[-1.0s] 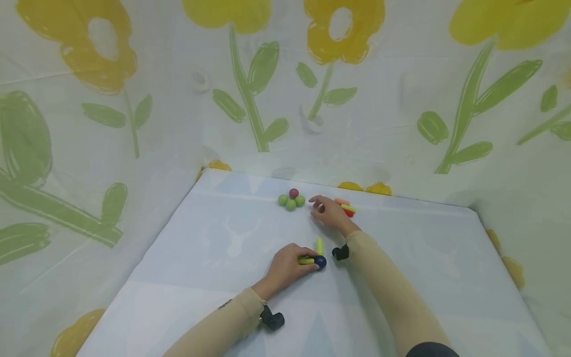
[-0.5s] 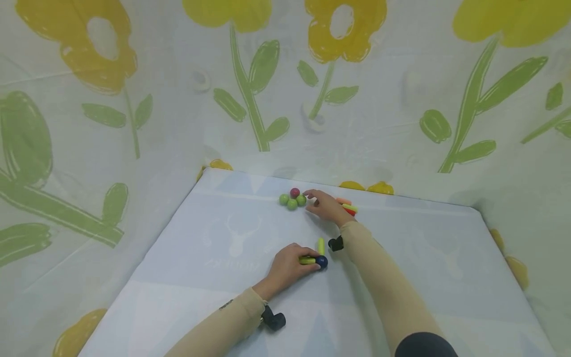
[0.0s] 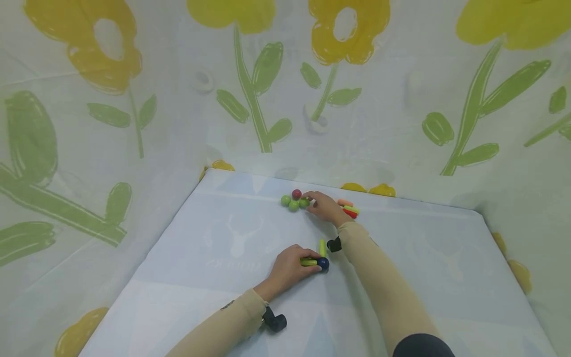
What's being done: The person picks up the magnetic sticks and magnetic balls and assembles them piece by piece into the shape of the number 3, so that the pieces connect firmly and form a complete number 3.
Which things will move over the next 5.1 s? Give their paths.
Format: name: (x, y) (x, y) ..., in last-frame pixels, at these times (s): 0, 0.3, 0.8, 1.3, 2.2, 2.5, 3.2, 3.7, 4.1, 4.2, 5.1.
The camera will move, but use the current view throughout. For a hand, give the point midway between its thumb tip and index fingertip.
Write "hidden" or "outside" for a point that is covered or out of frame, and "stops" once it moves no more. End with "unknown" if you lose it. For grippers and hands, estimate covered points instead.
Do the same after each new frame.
green magnetic ball: (304, 202) (306, 205) (313, 211) (319, 221) (323, 235) stops
red magnetic stick: (351, 214) (351, 214) (351, 214) (351, 214) (351, 214) (351, 214) (351, 214) (351, 214) (349, 213) (349, 213) (341, 224)
right hand: (302, 205) (304, 207) (311, 213) (317, 222) (323, 235) (322, 236) (322, 236) (331, 229) (346, 218) (348, 215) (337, 225)

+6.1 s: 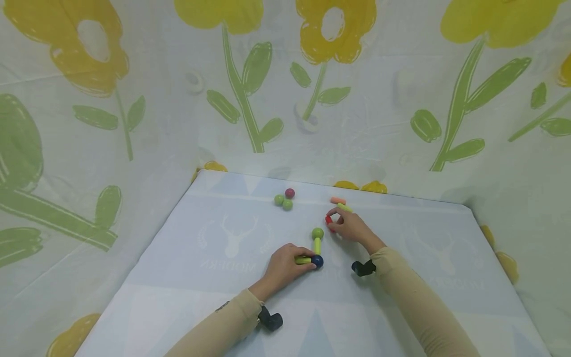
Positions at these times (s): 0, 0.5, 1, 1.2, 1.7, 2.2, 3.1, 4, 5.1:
red magnetic stick: (329, 221) (321, 217) (317, 218) stops
right hand: (327, 223) (319, 217) (315, 218) (316, 219) (318, 220) (318, 220) (317, 219) (316, 229) (315, 233)

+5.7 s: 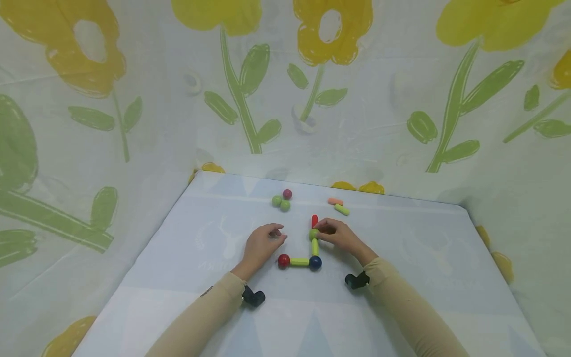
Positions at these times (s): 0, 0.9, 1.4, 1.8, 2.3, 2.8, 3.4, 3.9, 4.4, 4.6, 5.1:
green magnetic ball: (285, 205) (285, 205) (286, 206) (286, 206) (290, 209) (296, 209) (303, 208) (309, 209) stops
left hand: (283, 234) (278, 211) (282, 206) (283, 206) (288, 211) (294, 211) (300, 208) (306, 208) stops

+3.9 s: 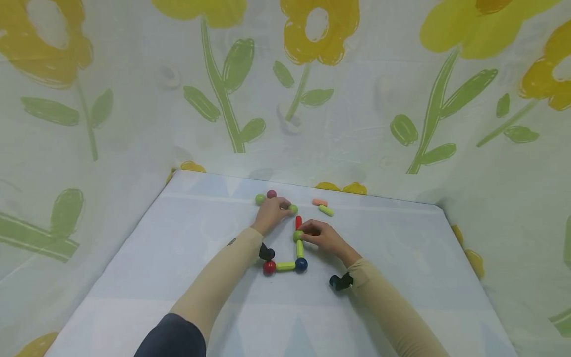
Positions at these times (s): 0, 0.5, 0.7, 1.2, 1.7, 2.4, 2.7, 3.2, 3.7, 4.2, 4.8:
left hand: (290, 210) (293, 212) (294, 212) (294, 212) (290, 213) (283, 221) (282, 226) (281, 239) (277, 258) (273, 268) (271, 262)

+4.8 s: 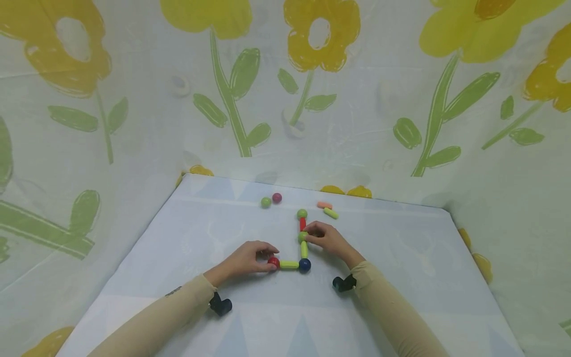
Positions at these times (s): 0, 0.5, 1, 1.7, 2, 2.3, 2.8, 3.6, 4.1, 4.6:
left hand: (276, 262) (276, 263) (285, 262) (301, 267) (303, 267) (303, 267) (304, 267) (304, 270) stops
right hand: (302, 236) (302, 236) (302, 236) (302, 236) (303, 235) (310, 229) (330, 214) stops

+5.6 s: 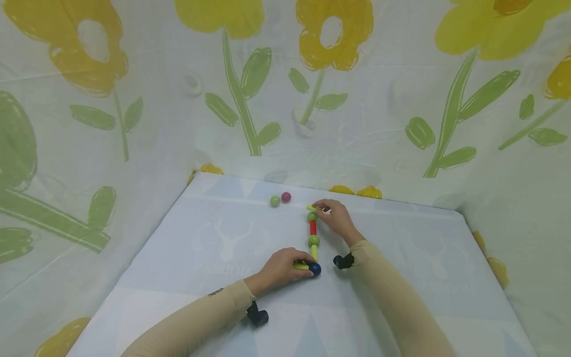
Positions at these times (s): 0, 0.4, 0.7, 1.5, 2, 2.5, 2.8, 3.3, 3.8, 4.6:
yellow-green magnetic stick: (313, 209) (301, 209) (298, 212) stops
left hand: (313, 271) (313, 271) (313, 271) (313, 271) (313, 271) (313, 271) (313, 271) (311, 265) (280, 233) (268, 206)
right hand: (313, 210) (301, 211) (298, 213) (298, 216) (304, 214) (310, 216) stops

